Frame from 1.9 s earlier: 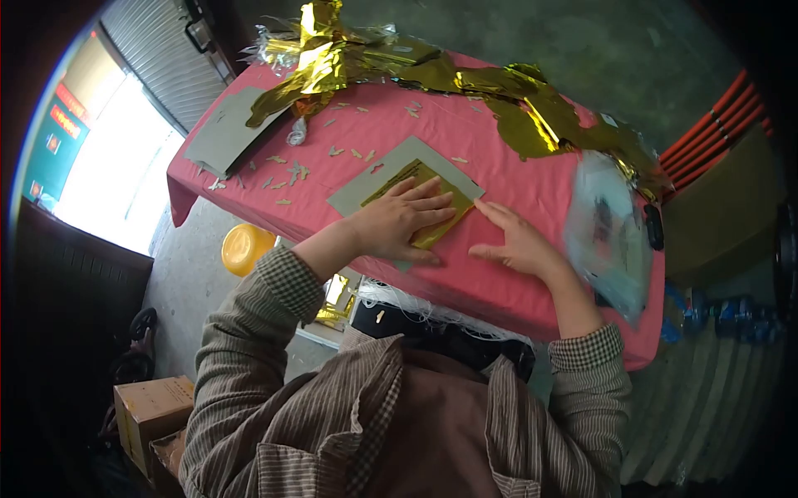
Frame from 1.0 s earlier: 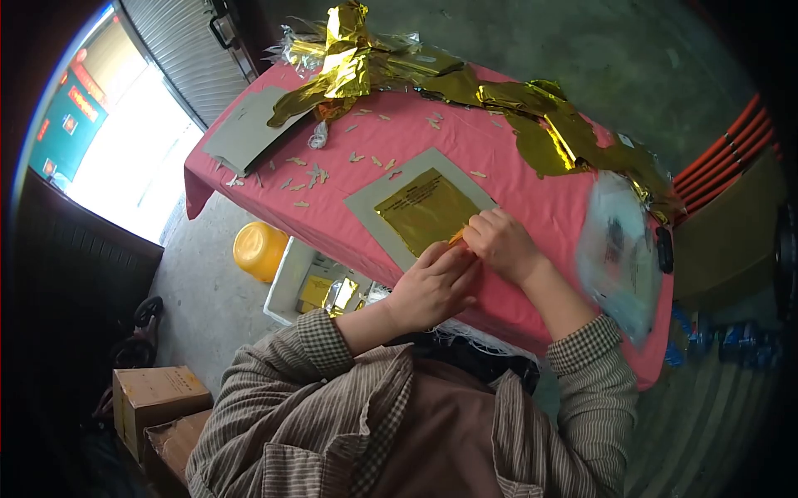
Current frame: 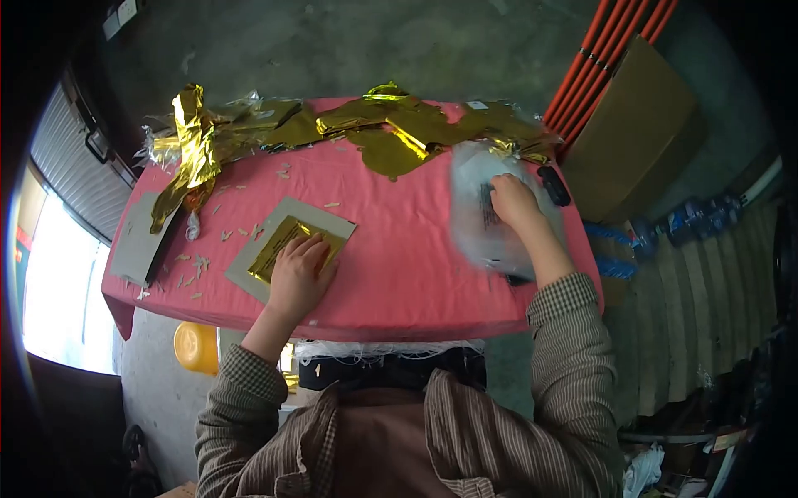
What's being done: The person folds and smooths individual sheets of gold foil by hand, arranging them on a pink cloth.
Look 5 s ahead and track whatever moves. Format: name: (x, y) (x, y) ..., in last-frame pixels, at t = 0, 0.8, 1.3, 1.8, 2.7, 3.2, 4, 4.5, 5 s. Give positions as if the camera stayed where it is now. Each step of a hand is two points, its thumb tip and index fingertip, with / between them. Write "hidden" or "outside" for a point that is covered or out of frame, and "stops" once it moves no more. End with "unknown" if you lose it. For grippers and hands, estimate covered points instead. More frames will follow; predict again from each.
gold foil packet with grey backing card: (291, 251) (283, 253) (280, 256) (281, 255) (310, 254) stops
left hand: (334, 265)/(326, 245) (324, 258)/(320, 247) (324, 259)/(321, 248) (329, 264)/(324, 254) (303, 282)/(307, 269) (300, 290)/(307, 269) (302, 294)/(306, 270) (305, 296)/(309, 270) (306, 316)/(309, 293)
right hand: (491, 188)/(495, 190) (450, 229)/(454, 225) (358, 233)/(361, 235) (352, 235)/(355, 232) (351, 288)/(352, 284) (327, 297)/(328, 296) (327, 308)/(321, 301) (431, 314)/(432, 312) (463, 291)/(473, 293)

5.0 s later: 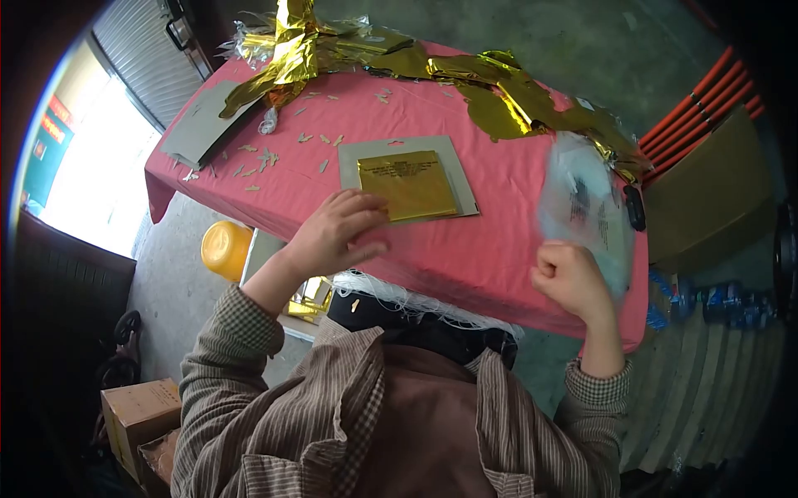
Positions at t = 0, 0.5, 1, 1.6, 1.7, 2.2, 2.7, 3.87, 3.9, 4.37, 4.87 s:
gold foil packet with grey backing card: (407, 179) (400, 188) (398, 189) (395, 187) (394, 187) (393, 186) (392, 195) (280, 296) (281, 296) (301, 301) (306, 299)
left hand: (377, 241)/(388, 217) (363, 239)/(366, 232) (363, 234)/(363, 229) (345, 223)/(342, 210) (341, 226)/(338, 214) (368, 258)/(371, 219) (316, 263)/(310, 240) (263, 309)/(262, 308) (264, 307)/(265, 306) (296, 306)/(297, 306) (234, 166)/(232, 156)
right hand: (541, 271)/(552, 275) (478, 253)/(468, 222) (458, 221)/(455, 220) (462, 209)/(471, 210) (466, 202)/(474, 205) (434, 247)/(434, 203) (428, 273)/(438, 213) unknown

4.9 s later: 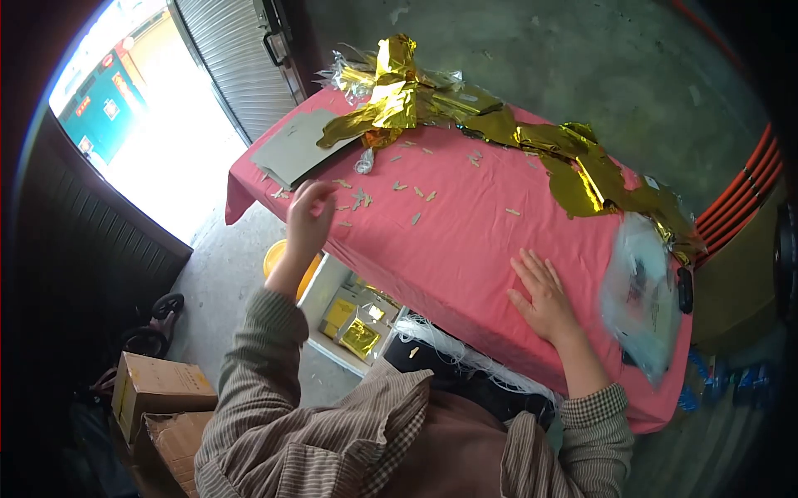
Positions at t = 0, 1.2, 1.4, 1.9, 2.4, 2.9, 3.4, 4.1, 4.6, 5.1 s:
gold foil letter A balloon: (388, 100) (484, 148) (512, 214) (510, 250) (486, 254) stops
gold foil letter balloon with wide stem: (544, 138) (544, 138) (544, 138) (544, 138) (544, 138) (544, 138) (544, 138) (533, 139) (556, 146) (538, 107)
left hand: (332, 198)/(331, 188) (524, 200)/(526, 186) (522, 285)/(523, 264) (460, 261)/(469, 228) (411, 257)/(412, 224) (345, 220)/(343, 206) (466, 156)/(469, 148) (482, 144)/(482, 143) (540, 154)/(544, 135) (524, 110)/(524, 115)
right hand: (510, 292)/(516, 260) (557, 263)/(560, 241) (592, 253)/(596, 238) (564, 268)/(560, 246) unknown

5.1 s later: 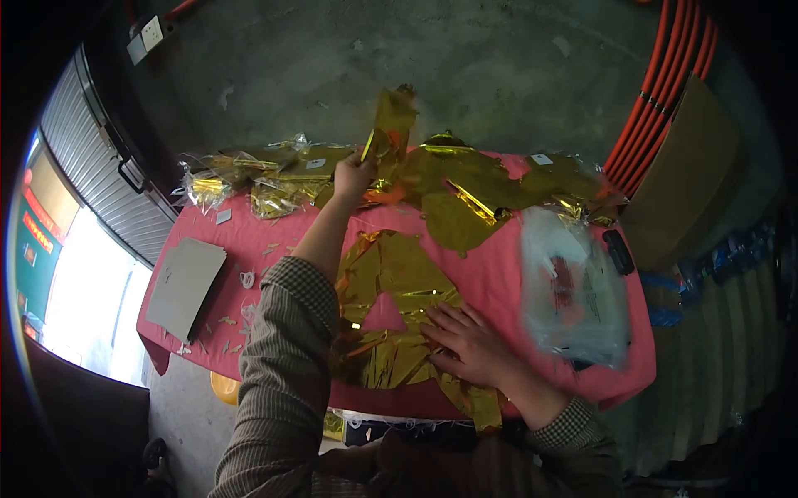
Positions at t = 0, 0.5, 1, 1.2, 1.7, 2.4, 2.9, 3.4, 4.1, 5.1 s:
gold foil letter balloon with wide stem: (390, 139) (386, 190) (397, 320) (391, 331) (386, 337) (398, 251) (368, 310) (382, 338) (377, 328) (385, 318)
left hand: (372, 156)/(376, 159) (379, 133)/(364, 96) (380, 317)/(359, 249) (364, 323)/(347, 257) (352, 314)/(338, 259) (366, 264)/(346, 162) (320, 305)/(314, 280) (335, 360)/(324, 327) (336, 374)/(323, 339) (359, 304)/(355, 274)
right hand: (435, 359)/(425, 325) (436, 350)/(432, 317) (454, 330)/(454, 295) (431, 373)/(420, 341) (440, 352)/(433, 326) (509, 230)/(488, 199) (406, 378)/(391, 369) (438, 383)/(399, 369) (382, 363)/(373, 322) (368, 372)/(359, 327)

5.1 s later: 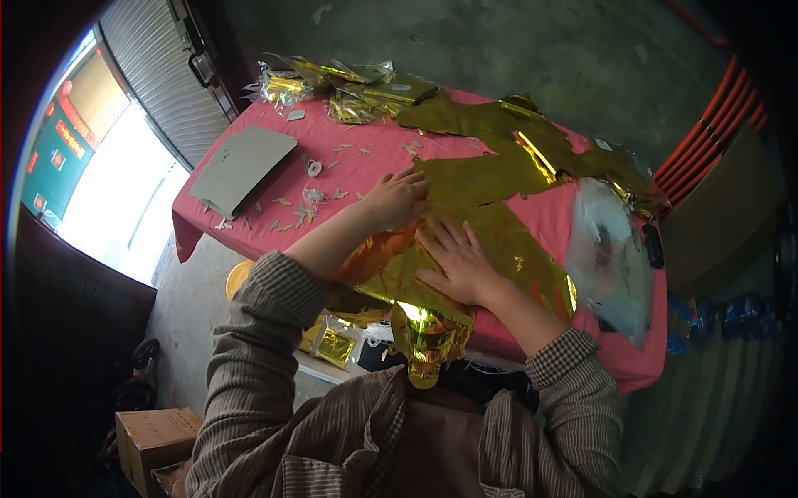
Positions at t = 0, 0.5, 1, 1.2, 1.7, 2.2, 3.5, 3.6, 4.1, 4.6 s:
gold foil letter balloon with crease: (534, 156) (534, 156) (534, 156) (534, 156) (534, 156) (534, 156) (534, 156) (534, 156) (539, 158) (517, 160)
left hand: (425, 210)/(427, 183) (425, 204)/(424, 179) (426, 205)/(425, 178) (425, 204)/(425, 178) (424, 203)/(425, 176) (442, 199)/(448, 186) (444, 207)/(445, 188) stops

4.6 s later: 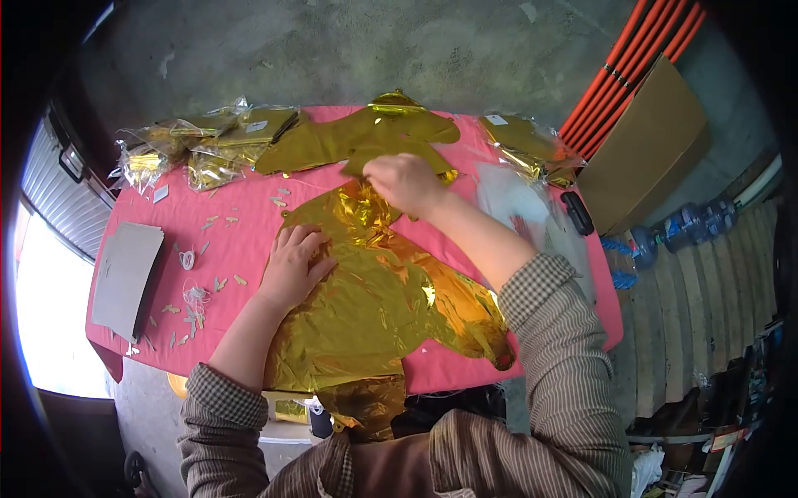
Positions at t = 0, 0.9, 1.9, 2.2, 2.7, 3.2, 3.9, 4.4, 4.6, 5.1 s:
gold foil letter balloon with crease: (399, 174) (454, 132) (462, 147) (460, 145) (456, 146) (455, 145) (457, 146) (457, 145) (458, 144) (460, 135)
right hand: (375, 175)/(375, 174) (523, 93)/(525, 95) (417, 209)/(423, 202) (431, 194)/(429, 190) (434, 189)/(443, 187) (432, 182)/(445, 189) (426, 183)/(436, 191) (427, 190)/(431, 190) (427, 192)/(433, 192) (506, 95)/(505, 100)

